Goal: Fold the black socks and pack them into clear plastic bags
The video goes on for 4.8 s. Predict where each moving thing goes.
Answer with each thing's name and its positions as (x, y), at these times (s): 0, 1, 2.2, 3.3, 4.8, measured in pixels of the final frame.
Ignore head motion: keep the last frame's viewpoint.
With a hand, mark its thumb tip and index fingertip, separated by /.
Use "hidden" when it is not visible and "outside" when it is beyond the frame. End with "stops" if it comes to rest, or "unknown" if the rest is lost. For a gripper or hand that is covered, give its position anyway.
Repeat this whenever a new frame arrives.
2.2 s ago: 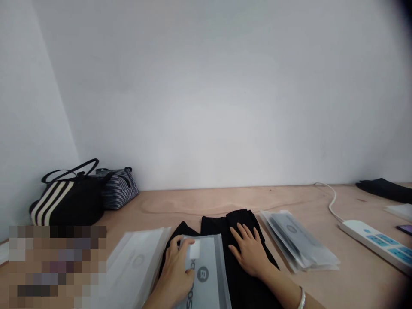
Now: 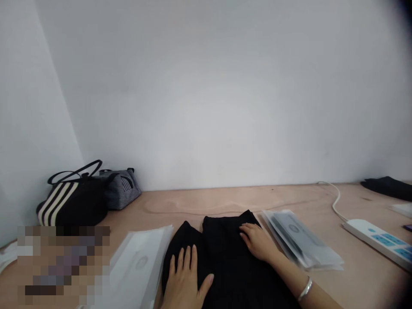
frosted plastic zip bag: (301, 237) (301, 237) (301, 237) (304, 236) (217, 265)
black socks: (230, 234) (217, 244) (225, 252) (229, 268) hidden
left hand: (210, 274)/(198, 247) (197, 232)/(191, 216) (184, 235)/(187, 235) (222, 295)/(222, 260) (231, 270)/(227, 241)
right hand: (243, 232)/(238, 228) (247, 227)/(243, 226) (286, 274)/(278, 272) (279, 226)/(276, 215) (236, 254)/(235, 238)

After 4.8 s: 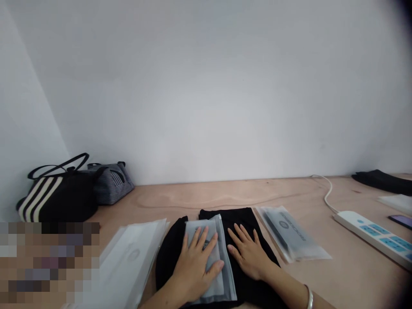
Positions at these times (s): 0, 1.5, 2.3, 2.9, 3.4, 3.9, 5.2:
frosted plastic zip bag: (209, 259) (205, 259) (207, 259) (207, 259) (206, 259) (149, 246) (122, 265)
black socks: (207, 260) (205, 259) (214, 253) (239, 229) (242, 224) (244, 226) (239, 219)
left hand: (223, 263)/(220, 235) (217, 258)/(216, 235) (204, 247)/(207, 232) (207, 252)/(204, 236) (194, 252)/(195, 233) (143, 235)/(144, 222) (191, 249)/(181, 235)
right hand: (229, 247)/(228, 231) (226, 268)/(223, 279) (220, 239)/(220, 241) (237, 223)/(237, 221) (239, 221)/(239, 209) (238, 243)/(237, 218) (246, 218)/(244, 202)

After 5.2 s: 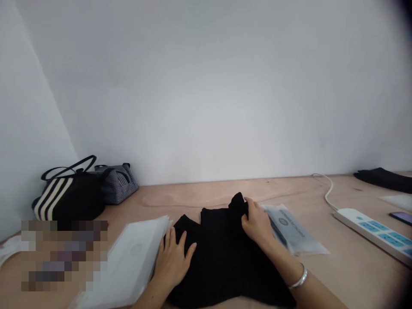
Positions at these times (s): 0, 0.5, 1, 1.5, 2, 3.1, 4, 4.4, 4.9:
frosted plastic zip bag: (293, 229) (293, 229) (293, 229) (293, 229) (293, 229) (293, 229) (245, 227) (222, 226) (208, 258)
black socks: (239, 215) (229, 224) (225, 228) (218, 237) (219, 243) (217, 252) (221, 252) hidden hidden
black socks: hidden hidden hidden hidden hidden hidden hidden (222, 226) (208, 259)
left hand: (194, 245)/(184, 231) (190, 243)/(182, 229) (220, 232)/(212, 217) (209, 235)/(202, 217) (198, 212)/(196, 206) (215, 270)/(212, 243) (210, 261)/(210, 239) (176, 228)/(178, 214) (209, 243)/(207, 233)
right hand: (246, 215)/(243, 199) (234, 227)/(232, 217) (238, 229)/(233, 218) (238, 230)/(233, 219) (247, 207)/(238, 204) (231, 268)/(224, 241) unknown

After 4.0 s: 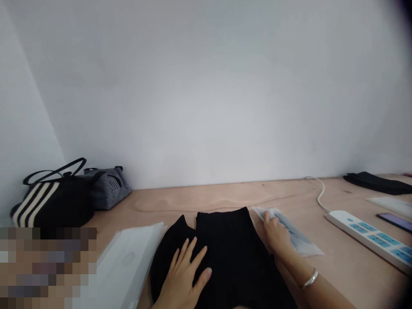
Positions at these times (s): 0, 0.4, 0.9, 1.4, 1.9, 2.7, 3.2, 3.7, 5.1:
frosted plastic zip bag: (241, 232) (218, 232) (204, 267) (192, 274) (190, 268) (188, 268) (189, 268) (189, 261) (189, 262)
black socks: hidden (218, 232) (204, 266) (189, 274) (189, 269) hidden hidden (188, 262) (234, 222)
left hand: (206, 269)/(206, 246) (171, 236)/(173, 220) (205, 250)/(203, 240) (197, 258)/(195, 245) (211, 264)/(208, 239) unknown

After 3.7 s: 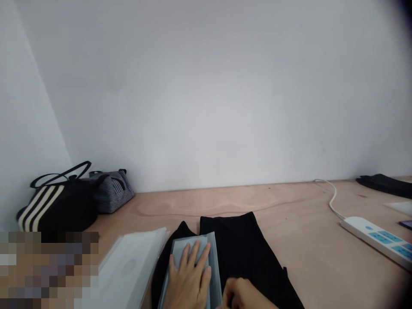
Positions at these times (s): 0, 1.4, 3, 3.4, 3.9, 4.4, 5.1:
frosted plastic zip bag: (192, 273) (193, 272) hidden (124, 272) stops
black socks: (191, 273) (239, 228) (242, 231) (243, 231) (240, 230) (219, 224) (228, 233)
right hand: outside (250, 221)/(251, 218) (229, 246)/(229, 226) (230, 246)/(229, 227) (251, 230)/(253, 221) (220, 219)/(221, 207) (241, 232)/(236, 223)

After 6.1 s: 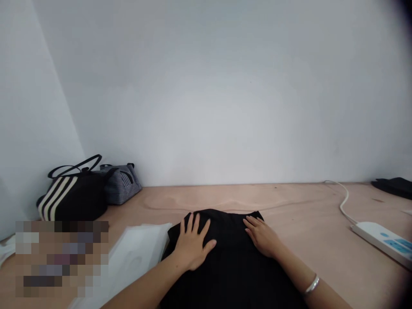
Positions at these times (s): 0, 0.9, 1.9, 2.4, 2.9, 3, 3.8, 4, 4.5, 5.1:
black socks: (220, 240) (221, 248) (223, 262) (223, 262) (224, 254) (226, 234) (217, 198) (218, 198) (217, 197) (223, 273)
stack of flat black socks: (225, 282) (225, 282) (225, 282) (221, 270) (225, 259) (226, 239) (218, 201) stops
left hand: (216, 240)/(210, 219) (197, 216)/(198, 214) (212, 289)/(213, 257) (210, 300)/(214, 263) unknown
right hand: (247, 230)/(243, 221) (248, 220)/(244, 213) (236, 287)/(229, 253) (241, 289)/(232, 258) (248, 299)/(234, 273) (247, 271)/(232, 250) (232, 214)/(230, 207) (235, 212)/(231, 209) (232, 211)/(229, 201) (237, 262)/(233, 238)

